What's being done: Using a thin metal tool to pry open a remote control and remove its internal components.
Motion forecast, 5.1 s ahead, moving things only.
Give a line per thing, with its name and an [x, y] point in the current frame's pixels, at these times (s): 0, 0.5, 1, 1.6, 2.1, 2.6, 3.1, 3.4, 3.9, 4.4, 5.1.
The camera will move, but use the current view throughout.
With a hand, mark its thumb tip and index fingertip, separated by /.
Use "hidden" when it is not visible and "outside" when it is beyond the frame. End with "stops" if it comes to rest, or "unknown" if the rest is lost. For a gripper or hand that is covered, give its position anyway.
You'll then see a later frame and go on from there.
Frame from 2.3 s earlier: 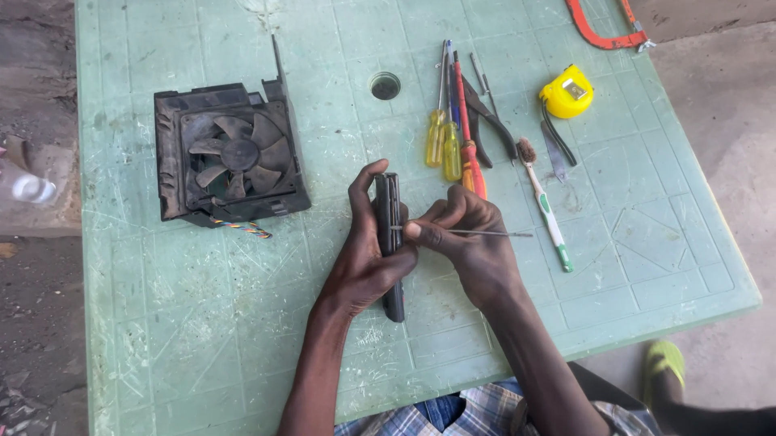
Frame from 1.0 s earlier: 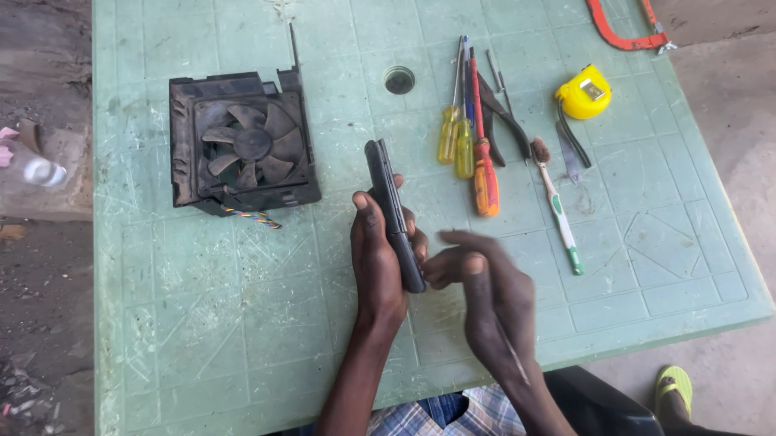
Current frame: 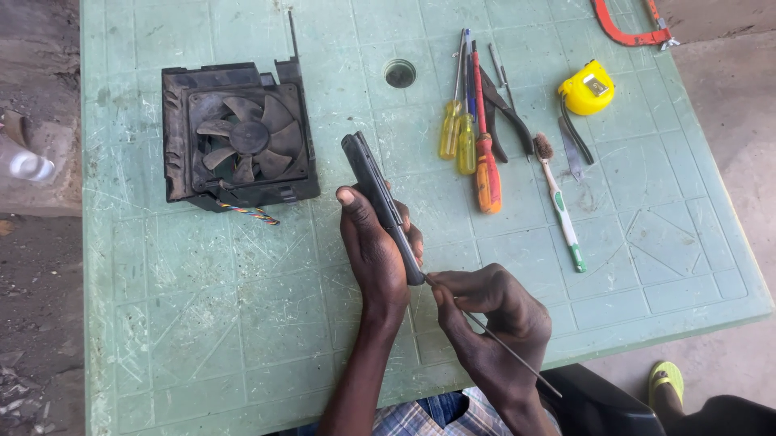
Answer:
black remote control: [387, 210] [386, 210] [390, 215] [391, 212] [402, 221] [400, 221] [410, 222] [412, 223] [416, 229] [424, 251] [418, 246]
thin metal pry tool: [493, 335] [489, 343] [470, 336] [454, 337] [502, 290] [487, 306] [491, 294] [490, 291] [500, 256] [502, 279] [506, 318]
left hand: [337, 196]/[395, 191] [338, 196]/[399, 191] [349, 194]/[401, 208] [353, 191]/[393, 216] [364, 195]/[412, 211] [363, 201]/[416, 234] [379, 205]/[397, 226] [380, 209]/[403, 215] [384, 202]/[412, 221] [420, 216]/[424, 234] [363, 175]/[411, 197]
right hand: [434, 292]/[458, 315] [434, 296]/[461, 326] [429, 283]/[447, 315] [421, 280]/[437, 318] [436, 284]/[459, 289] [425, 263]/[444, 281] [435, 265]/[446, 278] [439, 263]/[453, 279] [436, 259]/[462, 259] [506, 226]/[457, 193] [475, 286]/[442, 267]

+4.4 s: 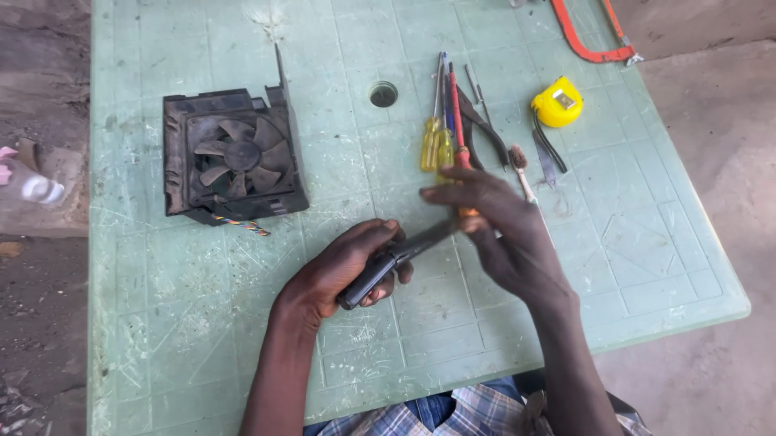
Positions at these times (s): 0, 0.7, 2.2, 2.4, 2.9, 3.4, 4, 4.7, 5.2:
black remote control: [399, 253] [396, 250] [402, 254] [403, 251] [401, 256] [404, 251] [409, 254] stops
thin metal pry tool: [472, 278] [473, 313] [465, 295] [432, 326] [475, 266] [451, 300] [448, 313] [479, 273] [462, 291]
left hand: [397, 222]/[404, 239] [343, 186]/[390, 205] [338, 195]/[408, 242] [340, 192]/[396, 235] [344, 190]/[407, 231] [350, 190]/[409, 238] [352, 194]/[410, 243] [371, 190]/[416, 246] [366, 196]/[414, 245]
right hand: [461, 225]/[424, 199] [440, 283]/[417, 269] [412, 260]/[443, 291] [406, 265]/[420, 303] [414, 262]/[452, 268] [415, 268]/[436, 298] [412, 277]/[431, 309] [430, 263]/[473, 271] [422, 256]/[445, 284]

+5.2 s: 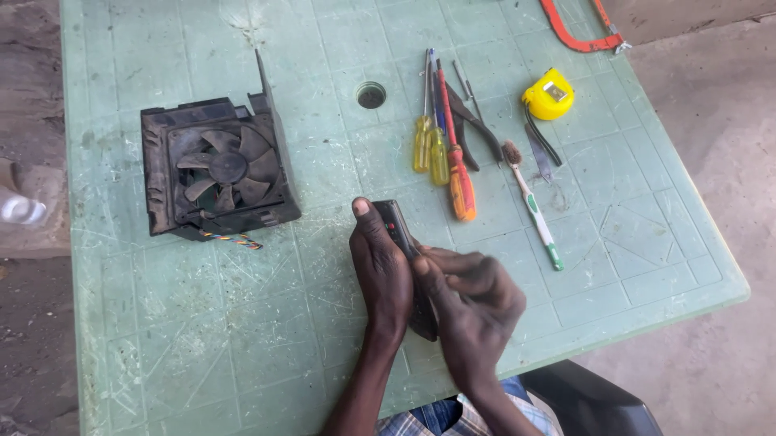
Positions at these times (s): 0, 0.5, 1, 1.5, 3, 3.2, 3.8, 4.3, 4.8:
black remote control: [410, 266] [416, 276] [415, 291] [410, 279] [416, 295] [412, 285] [413, 290] [418, 303] [421, 310]
thin metal pry tool: [463, 298] [490, 266] [506, 273] [495, 304] [499, 256] [524, 298] [498, 292] [500, 253] [490, 251]
left hand: [359, 203]/[411, 251] [414, 214]/[419, 188] [428, 272]/[411, 196] [435, 264]/[407, 206] [439, 282]/[425, 230] [432, 269]/[412, 222] [438, 268]/[413, 224] [436, 290]/[427, 234] [438, 301]/[431, 242]
right hand: [420, 264]/[445, 292] [430, 260]/[471, 265] [441, 260]/[483, 270] [433, 262]/[470, 295] [445, 265]/[497, 261] [452, 254]/[489, 289] [431, 253]/[472, 286] [447, 256]/[495, 254] [451, 256]/[489, 249]

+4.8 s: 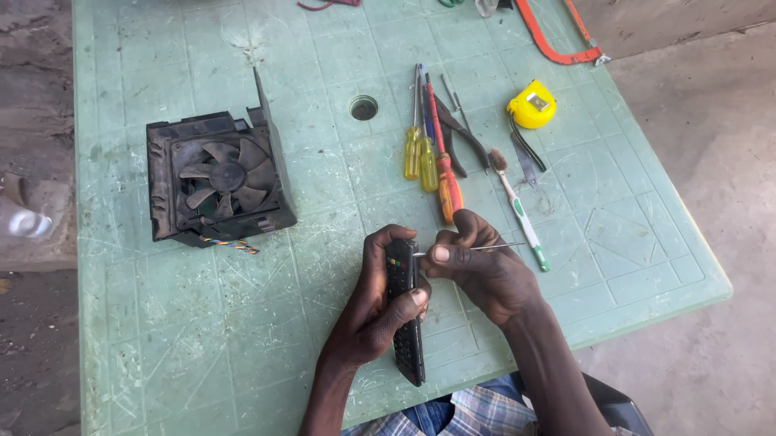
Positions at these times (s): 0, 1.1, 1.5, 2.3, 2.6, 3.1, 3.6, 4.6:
black remote control: [405, 305] [404, 299] [393, 302] [387, 298] [379, 303] [382, 301] [379, 301] [371, 300]
thin metal pry tool: [470, 249] [471, 274] [485, 265] [508, 286] [504, 288] [497, 260] [519, 296] [501, 274]
left hand: [421, 296]/[414, 241] [419, 281]/[403, 228] [415, 287]/[382, 228] [415, 293]/[398, 229] [398, 302]/[394, 236] [399, 309]/[416, 250] [427, 300]/[418, 255] [429, 305]/[427, 252]
right hand: [434, 255]/[470, 247] [417, 252]/[450, 272] [419, 259]/[458, 268] [428, 273]/[471, 285] [425, 267]/[471, 286] [446, 268]/[490, 265] [457, 281]/[504, 297] [439, 277]/[491, 279]

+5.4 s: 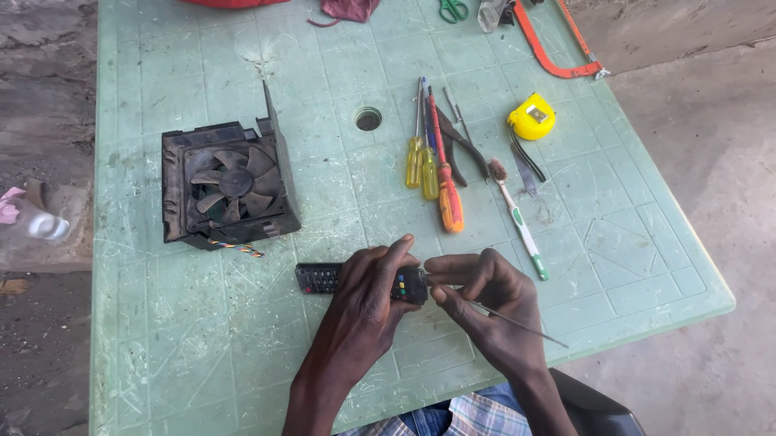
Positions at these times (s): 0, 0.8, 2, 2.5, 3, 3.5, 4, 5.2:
black remote control: [361, 282] [373, 271] [383, 263] [374, 257] [379, 252] [385, 224] [360, 210] [359, 215]
thin metal pry tool: [497, 314] [497, 329] [463, 324] [457, 323] [462, 325] [465, 301] [456, 329] [456, 311]
left hand: [414, 305]/[412, 241] [413, 316]/[361, 276] unknown
right hand: [435, 292]/[470, 301] [439, 316]/[462, 318] [410, 291]/[414, 292] [404, 291]/[407, 292] [410, 281]/[407, 283] [416, 258]/[405, 256] [413, 291]/[415, 287] [403, 286]/[418, 300]

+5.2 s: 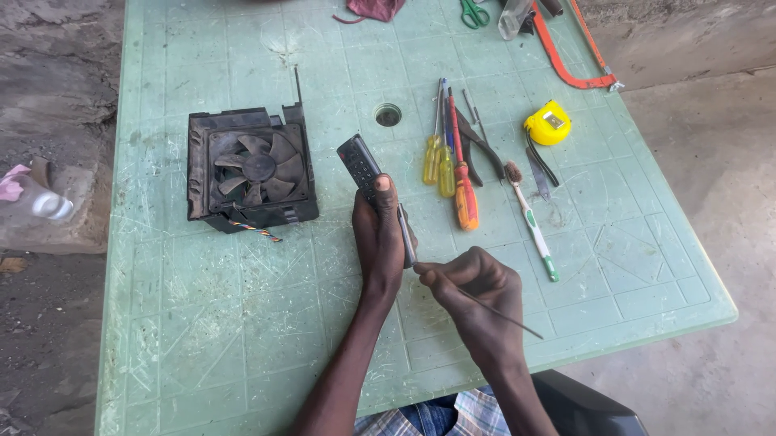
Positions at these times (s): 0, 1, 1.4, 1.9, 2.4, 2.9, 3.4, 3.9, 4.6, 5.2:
black remote control: [384, 203] [402, 203] [395, 201] [399, 200] [401, 201] [403, 203] [410, 212] [410, 213] [437, 221] [431, 218]
thin metal pry tool: [478, 302] [473, 300] [472, 312] [467, 309] [443, 310] [450, 303] [486, 284] [498, 269] [514, 237] [549, 257]
left hand: [382, 181]/[394, 199] [388, 175]/[413, 205] [367, 181]/[402, 206] [378, 188]/[393, 216] [378, 189]/[399, 220] [384, 190]/[398, 218] [390, 195]/[415, 205] [387, 195]/[415, 217] [426, 202]/[436, 223] [431, 203]/[440, 211]
right hand: [425, 275]/[440, 289] [425, 282]/[437, 292] [430, 272]/[445, 291] [430, 260]/[440, 285] [420, 260]/[431, 292] [421, 258]/[434, 288] [424, 251]/[444, 265] [434, 247]/[457, 256] [452, 251]/[467, 250] [494, 233]/[479, 227]

